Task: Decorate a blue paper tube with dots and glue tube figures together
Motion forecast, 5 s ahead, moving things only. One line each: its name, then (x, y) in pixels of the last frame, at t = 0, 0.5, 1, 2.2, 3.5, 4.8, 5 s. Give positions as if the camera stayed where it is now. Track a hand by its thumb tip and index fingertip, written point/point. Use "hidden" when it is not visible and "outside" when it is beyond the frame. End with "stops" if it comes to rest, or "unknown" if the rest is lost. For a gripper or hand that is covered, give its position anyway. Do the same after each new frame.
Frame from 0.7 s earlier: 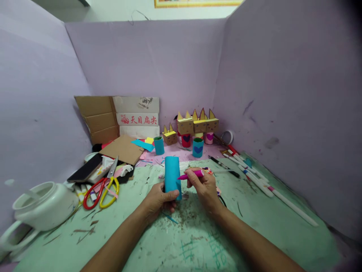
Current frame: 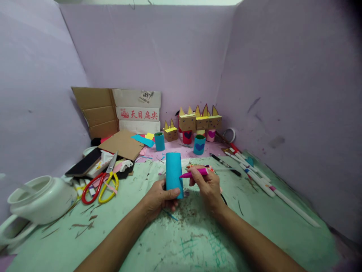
right hand: (191, 169)/(188, 176) (191, 171)/(188, 178) (190, 172)/(186, 177) (184, 176)/(183, 179) (190, 172)/(187, 178) (186, 175)/(184, 182) (185, 173)/(183, 179)

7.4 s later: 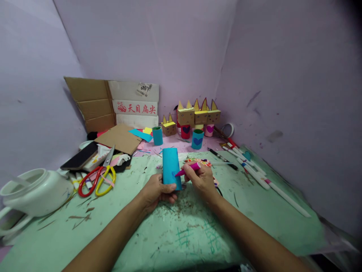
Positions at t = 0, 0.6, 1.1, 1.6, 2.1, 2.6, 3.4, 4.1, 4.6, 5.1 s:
magenta marker: (188, 169) (187, 169) (187, 169) (186, 169) (186, 171) (188, 172) (197, 170) (190, 175) (187, 175) (188, 179)
right hand: (184, 165)/(181, 173) (183, 165)/(181, 172) (183, 165)/(181, 170) (182, 166)/(180, 170) (182, 168)/(179, 170) (184, 170)/(183, 171) (193, 164)/(191, 168) (186, 172)/(184, 175) (184, 173)/(182, 176) (183, 175)/(182, 179)

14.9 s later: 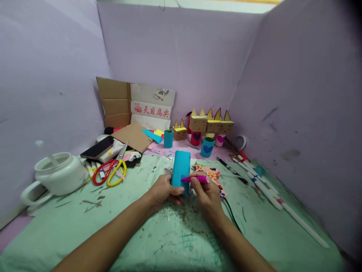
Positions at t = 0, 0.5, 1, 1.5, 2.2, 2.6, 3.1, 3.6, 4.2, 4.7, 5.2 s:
magenta marker: (195, 180) (198, 179) (198, 179) (196, 180) (198, 179) (198, 179) (199, 177) (199, 179) (199, 177) (200, 177) (204, 177)
right hand: (191, 178)/(188, 179) (194, 177)/(191, 180) (193, 178)/(190, 179) (193, 178)/(190, 180) (195, 177)/(191, 179) (194, 177)/(191, 179) (195, 176)/(192, 176) (195, 176)/(191, 178) (195, 176)/(191, 175) (197, 175)/(193, 175) (201, 175)/(197, 175)

